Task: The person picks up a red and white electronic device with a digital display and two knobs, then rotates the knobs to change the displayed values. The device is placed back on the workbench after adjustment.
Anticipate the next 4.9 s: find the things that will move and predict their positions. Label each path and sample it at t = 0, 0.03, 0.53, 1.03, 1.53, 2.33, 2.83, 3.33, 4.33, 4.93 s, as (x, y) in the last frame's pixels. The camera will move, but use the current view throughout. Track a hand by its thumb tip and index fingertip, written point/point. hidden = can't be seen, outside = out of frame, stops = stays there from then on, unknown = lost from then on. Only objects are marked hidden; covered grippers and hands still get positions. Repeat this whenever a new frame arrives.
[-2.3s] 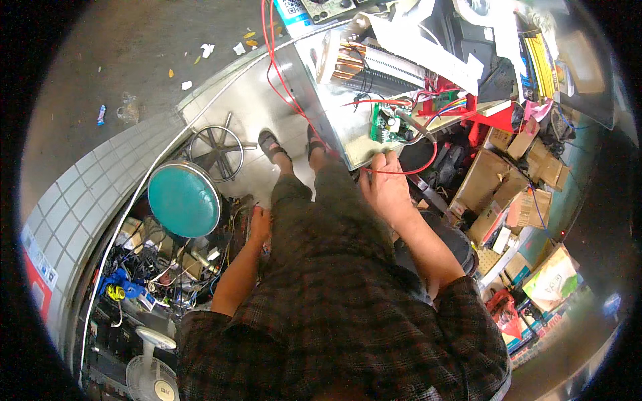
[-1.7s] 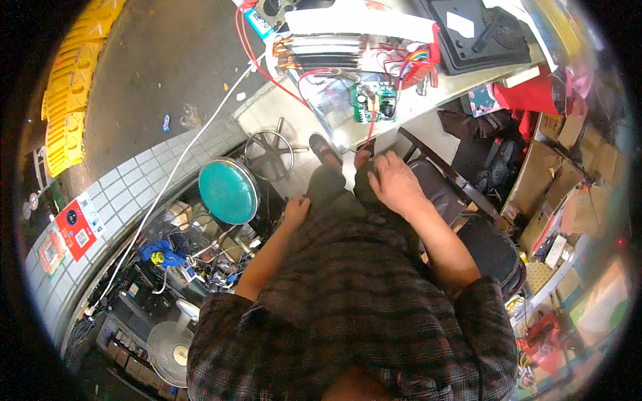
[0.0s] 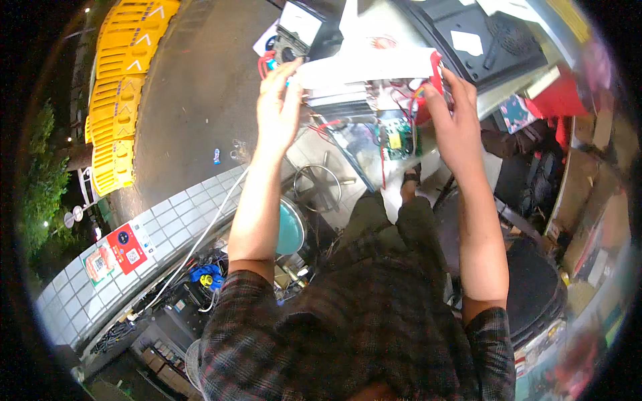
left hand: (300, 82)/(297, 63) (301, 83)/(298, 63) (308, 81)/(303, 61) (308, 79)/(306, 62) (303, 75)/(305, 61) (300, 72)/(303, 63) (299, 73)/(301, 64) (282, 73)/(288, 64) (292, 75)/(294, 66) (281, 58)/(282, 52)
right hand: (426, 90)/(442, 73) (427, 90)/(443, 72) (434, 93)/(444, 75) (436, 90)/(446, 75) (432, 90)/(447, 75) (431, 92)/(443, 76) (427, 92)/(440, 76) (428, 111)/(438, 90) (408, 122)/(434, 90) (442, 107)/(440, 92)

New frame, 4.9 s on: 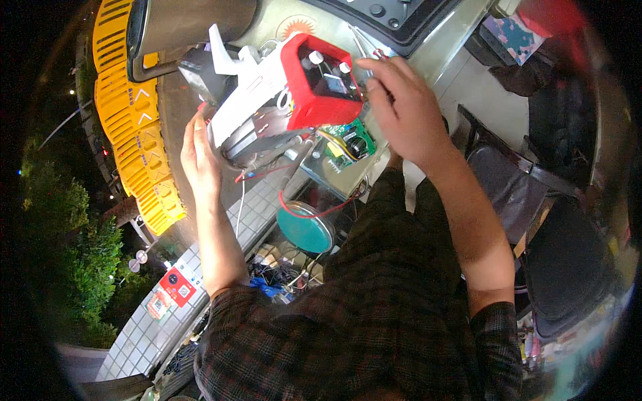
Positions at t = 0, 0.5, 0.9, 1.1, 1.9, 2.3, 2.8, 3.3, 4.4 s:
left hand: (196, 121)/(203, 106) (209, 102)/(221, 99) (209, 101)/(226, 96) (211, 96)/(231, 89) stops
right hand: (371, 85)/(364, 66) (349, 75)/(355, 72) (342, 72)/(352, 72) (341, 73)/(351, 73) (354, 84)/(355, 77) (347, 81)/(342, 63) (347, 89)/(321, 61) (327, 68)/(319, 53) (315, 64)/(320, 54)

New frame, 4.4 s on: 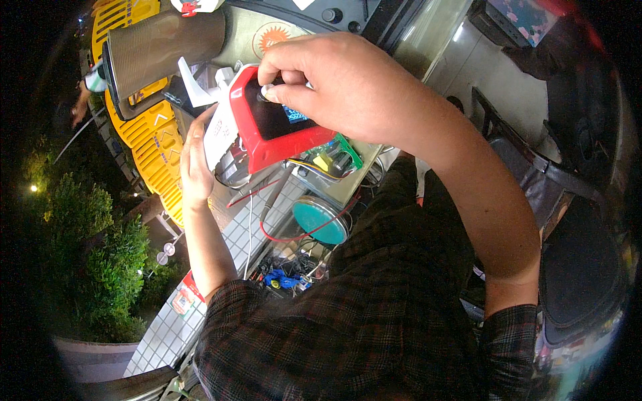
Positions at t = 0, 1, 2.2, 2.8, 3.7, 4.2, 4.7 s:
right hand: (273, 93)/(277, 80) (317, 116)/(279, 91) (319, 116)/(281, 87) (327, 111)/(283, 89) (345, 117)/(325, 84) (345, 114)/(323, 81) (344, 108)/(324, 79)

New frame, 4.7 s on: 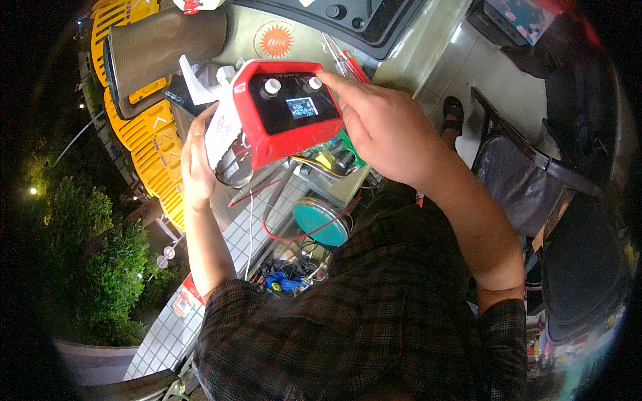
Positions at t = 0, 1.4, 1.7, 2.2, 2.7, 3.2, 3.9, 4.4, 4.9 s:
right hand: (347, 105)/(327, 76) (331, 117)/(294, 83) (330, 116)/(298, 79) (343, 110)/(324, 78) (343, 121)/(326, 80) (334, 115)/(305, 75) (332, 115)/(279, 85) (333, 116)/(281, 85) (329, 117)/(290, 77)

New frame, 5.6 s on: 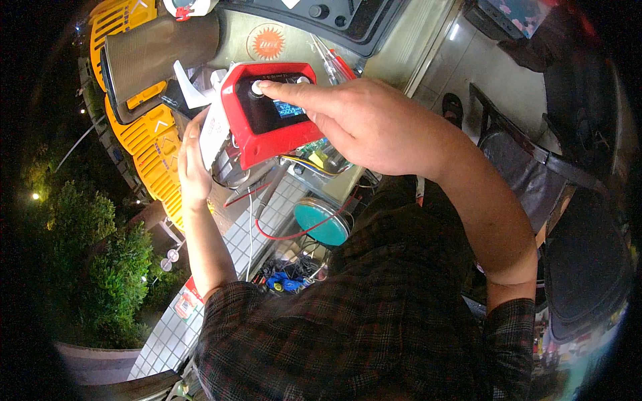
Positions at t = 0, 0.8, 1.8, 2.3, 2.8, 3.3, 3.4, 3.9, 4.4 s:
right hand: (317, 115)/(264, 87) (323, 123)/(273, 91) (322, 117)/(287, 79) (329, 123)/(299, 82) (320, 123)/(283, 81) (315, 122)/(274, 84) (317, 120)/(274, 84) (322, 115)/(293, 75) (334, 106)/(314, 76)

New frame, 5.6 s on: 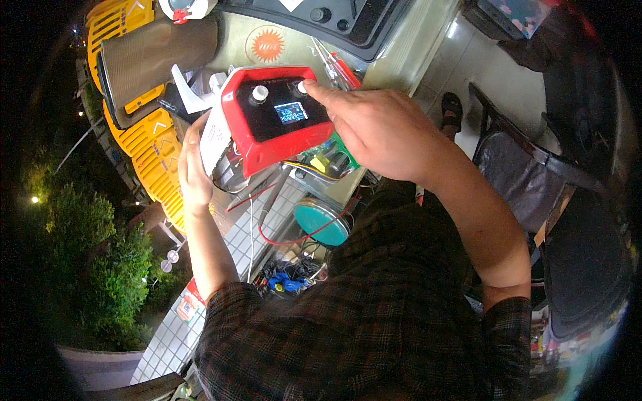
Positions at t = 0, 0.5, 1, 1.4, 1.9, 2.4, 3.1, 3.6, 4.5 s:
right hand: (334, 119)/(316, 83) (337, 118)/(317, 85) (337, 123)/(316, 85) (337, 122)/(317, 84) (339, 117)/(317, 86) (338, 118)/(316, 86) (335, 112)/(309, 80) (320, 113)/(276, 85) (313, 121)/(266, 87)

